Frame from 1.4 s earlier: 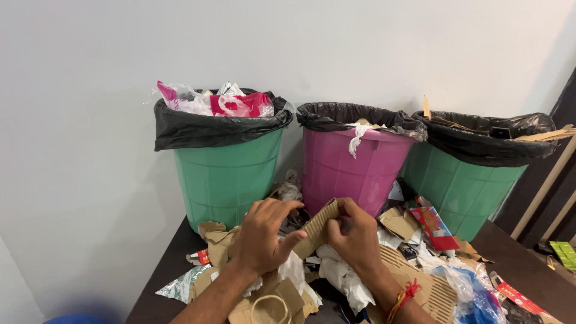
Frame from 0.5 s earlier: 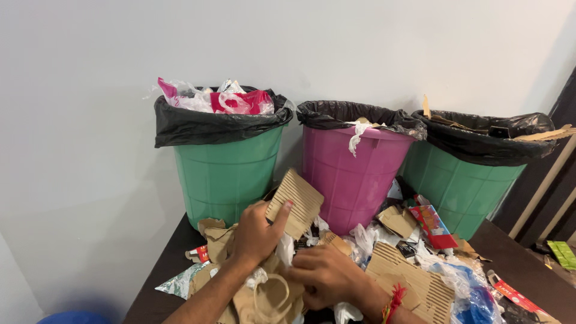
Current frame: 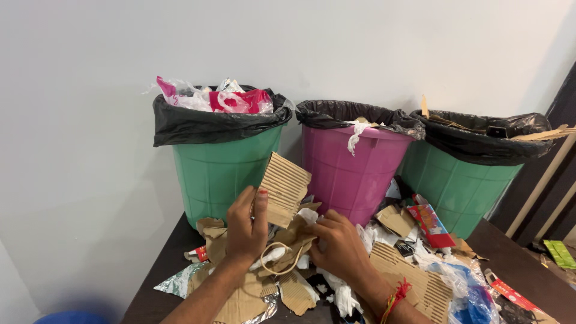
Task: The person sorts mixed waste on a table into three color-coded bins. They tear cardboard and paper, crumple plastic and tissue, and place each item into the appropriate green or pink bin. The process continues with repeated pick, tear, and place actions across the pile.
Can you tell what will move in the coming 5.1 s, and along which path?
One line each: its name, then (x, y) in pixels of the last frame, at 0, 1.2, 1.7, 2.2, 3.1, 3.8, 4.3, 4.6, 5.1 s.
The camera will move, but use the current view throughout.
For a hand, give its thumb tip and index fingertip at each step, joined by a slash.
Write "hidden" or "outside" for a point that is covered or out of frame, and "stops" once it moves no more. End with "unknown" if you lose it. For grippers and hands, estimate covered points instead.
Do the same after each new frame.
folded corrugated cardboard piece: (284, 189) (316, 186) (312, 186) (313, 185) (315, 242) (361, 170) (405, 143) (443, 129) (453, 124)
brown paper bag scrap with string handle: (288, 248) (317, 264) stops
left hand: (262, 192)/(264, 205) (279, 201)/(292, 210) (288, 201)/(281, 180) (295, 213)/(297, 196) (291, 211)/(297, 194) (306, 208)/(303, 185) (351, 178)/(350, 162) (389, 165)/(392, 139) (439, 147)/(435, 115)
right hand: (315, 243)/(306, 231) (335, 207)/(338, 197) (333, 209)/(344, 192) (326, 217)/(327, 210) (327, 224)/(327, 206) (361, 198)/(355, 195) (412, 160)/(418, 145) (460, 137)/(462, 125) (480, 119)/(465, 127)

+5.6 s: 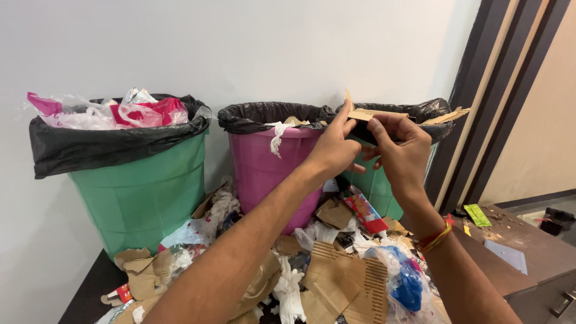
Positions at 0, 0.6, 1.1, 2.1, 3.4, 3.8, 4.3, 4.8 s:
torn cardboard strip with white edge: (220, 257) (220, 257) (220, 257) (218, 238) (252, 197) (270, 163) (266, 165) (276, 151)
left hand: (352, 150)/(342, 101) (328, 171)/(341, 157) (241, 197)/(250, 192) (217, 238)/(231, 218) (218, 205)/(230, 188) (246, 216)/(248, 204) (248, 214)/(249, 212) (247, 202)/(247, 199)
right hand: (373, 121)/(374, 116) (374, 130)/(407, 108) (321, 155)/(317, 153) (260, 230)/(254, 222) (278, 205)/(275, 195) (273, 208)/(277, 214) (274, 208)/(275, 211) (272, 197)/(278, 211)

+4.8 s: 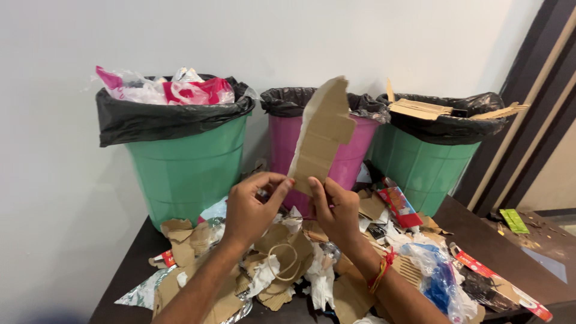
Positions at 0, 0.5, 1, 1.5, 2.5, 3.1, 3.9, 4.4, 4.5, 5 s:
torn cardboard strip with white edge: (322, 135) (388, 107) (426, 99) (418, 111) (417, 109) (430, 111) stops
crumpled white tissue: hidden hidden hidden hidden hidden hidden hidden (285, 217) (284, 216) (283, 194)
left hand: (288, 184)/(288, 181) (345, 147)/(344, 130) (400, 152)/(395, 109) (400, 163)/(394, 123) (382, 166)/(382, 135) (360, 171)/(365, 152) (282, 225)/(288, 214) (278, 190)/(284, 188) (277, 187)/(284, 188) (263, 173)/(269, 166)
right hand: (312, 181)/(316, 196) (370, 144)/(356, 159) (419, 115)/(409, 134) (445, 101)/(438, 117) (430, 115)/(433, 115) (376, 129)/(376, 126) (294, 197)/(293, 201) (285, 236)/(285, 200) (284, 235)/(283, 206) (298, 204)/(299, 191)

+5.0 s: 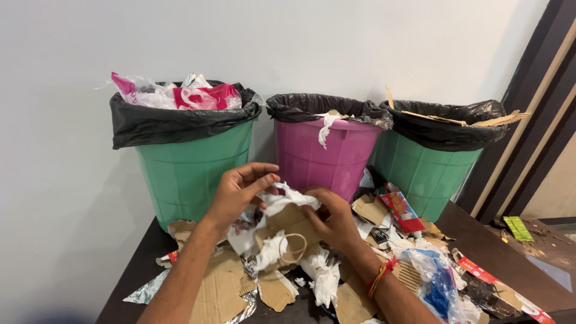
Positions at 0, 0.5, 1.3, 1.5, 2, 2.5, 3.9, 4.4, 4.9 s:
crumpled white tissue: (290, 198) (299, 197) (299, 195) (301, 191) (306, 190) (311, 188) (303, 197) (302, 195) (304, 209)
left hand: (270, 178)/(276, 171) (278, 188)/(280, 172) (298, 234)/(296, 191) (296, 211)/(298, 182) (296, 203)/(290, 190) (291, 201)/(296, 189) (292, 199)/(285, 207) (294, 191)/(293, 183) (294, 200)/(303, 193)
right hand: (305, 209)/(306, 195) (315, 201)/(317, 192) (317, 203)/(320, 195) (314, 203)/(319, 196) (309, 209)/(313, 199) (307, 208)/(309, 197) (305, 208)/(324, 179) (313, 210)/(309, 194) (308, 209)/(308, 204)

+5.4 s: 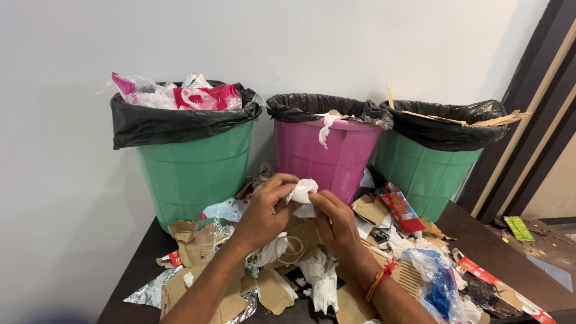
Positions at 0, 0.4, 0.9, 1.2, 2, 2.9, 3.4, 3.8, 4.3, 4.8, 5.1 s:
crumpled white tissue: (303, 195) (302, 194) (299, 204) (308, 195) (368, 94) hidden hidden hidden hidden hidden hidden
brown paper bag scrap with string handle: (296, 238) (296, 238) (296, 238) (296, 238) (296, 245) (294, 244) (300, 246) (289, 229) (279, 188) (260, 185) (276, 183)
left hand: (296, 203)/(305, 187) (294, 199)/(295, 182) (286, 201)/(293, 195) (302, 206)/(301, 172) (303, 213)/(302, 207) (302, 213)/(301, 207) (292, 223)/(302, 212) (283, 207)/(284, 199) (260, 183)/(271, 167) (236, 173)/(251, 170) (253, 169)/(261, 167)
right hand: (316, 208)/(312, 194) (313, 200)/(312, 179) (310, 206)/(304, 193) (321, 200)/(319, 187) (368, 123)/(369, 102) (319, 114)/(339, 136) (323, 143)/(332, 125) (280, 218)/(287, 198) (272, 221)/(280, 194) (284, 207)/(280, 193) (304, 196)/(297, 183)

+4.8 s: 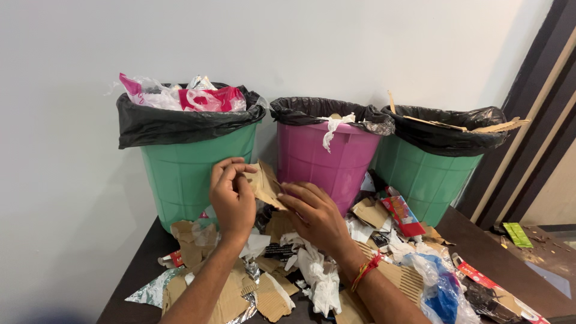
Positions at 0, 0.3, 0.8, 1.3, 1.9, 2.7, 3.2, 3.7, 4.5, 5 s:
brown paper bag scrap with string handle: (264, 186) (279, 184) (291, 186) (297, 191) (301, 184) (327, 89) (340, 62) (312, 110) (333, 113) (333, 113)
left hand: (238, 174)/(253, 171) (255, 171)/(263, 168) (289, 186)/(283, 178) (287, 188)/(283, 180) (274, 179)/(272, 172) (272, 174)/(270, 172) (272, 174)/(270, 173) (271, 176)/(270, 174) (274, 178)/(272, 176) (316, 234)/(304, 218)
right hand: (286, 208)/(282, 195) (306, 197)/(299, 185) (309, 191)/(308, 183) (312, 191)/(315, 184) (319, 191)/(321, 181) (352, 133)/(350, 121) (353, 100)/(348, 89) (326, 114)/(345, 140) (326, 155)/(348, 126) (319, 176)/(328, 160)

